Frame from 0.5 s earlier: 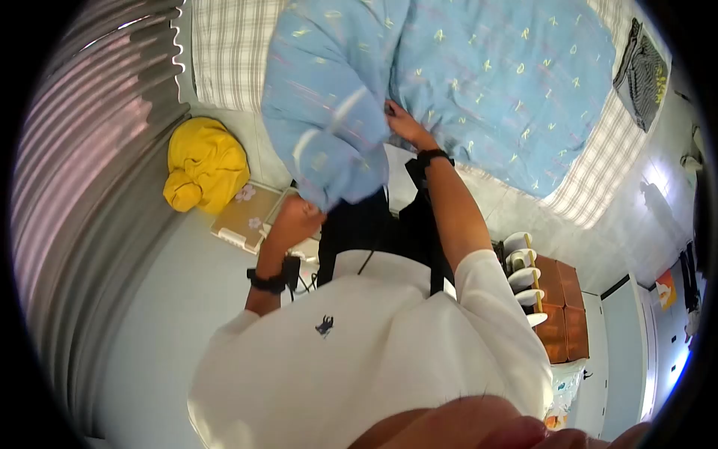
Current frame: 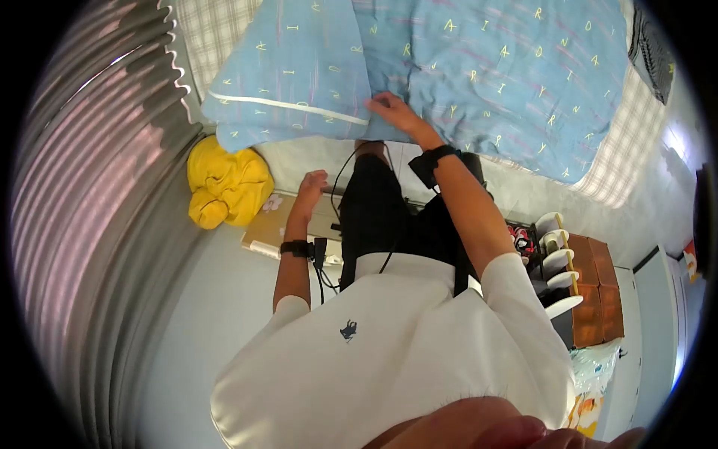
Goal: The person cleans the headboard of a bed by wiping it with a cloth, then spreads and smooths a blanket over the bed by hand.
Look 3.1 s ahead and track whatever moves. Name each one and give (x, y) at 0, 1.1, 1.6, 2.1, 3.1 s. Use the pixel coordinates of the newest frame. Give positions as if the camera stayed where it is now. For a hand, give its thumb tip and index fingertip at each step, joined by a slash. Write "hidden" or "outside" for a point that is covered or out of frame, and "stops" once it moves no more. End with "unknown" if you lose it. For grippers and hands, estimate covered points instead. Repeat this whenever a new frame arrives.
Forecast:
light blue patterned blanket: (432, 73) (327, 52) (340, 56) (359, 61) (438, 86)
left hand: (321, 175)/(325, 173) (210, 94)/(201, 107) (201, 110)/(208, 121) (230, 111)/(230, 115) (440, 92)/(418, 58)
right hand: (366, 107)/(376, 98) (327, 65)/(347, 62) (331, 64)/(350, 57) (331, 62)/(350, 52) (564, 143)/(568, 146)

